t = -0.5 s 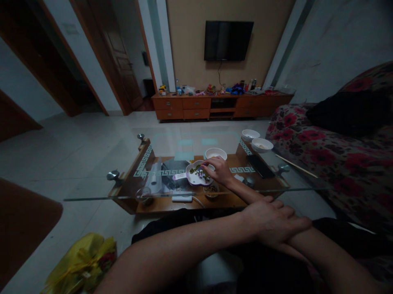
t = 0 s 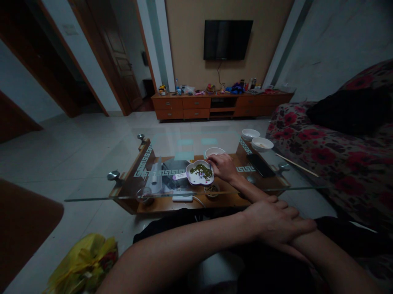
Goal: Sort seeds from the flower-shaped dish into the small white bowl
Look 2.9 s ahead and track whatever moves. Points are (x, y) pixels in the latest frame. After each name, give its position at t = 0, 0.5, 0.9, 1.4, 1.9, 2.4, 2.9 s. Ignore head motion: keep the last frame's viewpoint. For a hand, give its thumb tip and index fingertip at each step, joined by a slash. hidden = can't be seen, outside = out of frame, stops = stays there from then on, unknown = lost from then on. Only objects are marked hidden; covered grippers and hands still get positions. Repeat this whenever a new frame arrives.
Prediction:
small purple spoon: (209, 161) (209, 160) (205, 164) (215, 156) (240, 159) hidden hidden
left hand: (312, 261)/(311, 225) (311, 259)/(311, 226) (311, 262)/(310, 226) (310, 275)/(318, 240) (228, 176)/(227, 171) (187, 169)/(184, 163) (183, 179)/(181, 178)
right hand: (209, 161)/(207, 162) (208, 161)/(206, 161) (209, 165)/(207, 165) (218, 156)/(216, 156) (245, 159)/(242, 163) (232, 164)/(230, 162) (225, 151)/(223, 150)

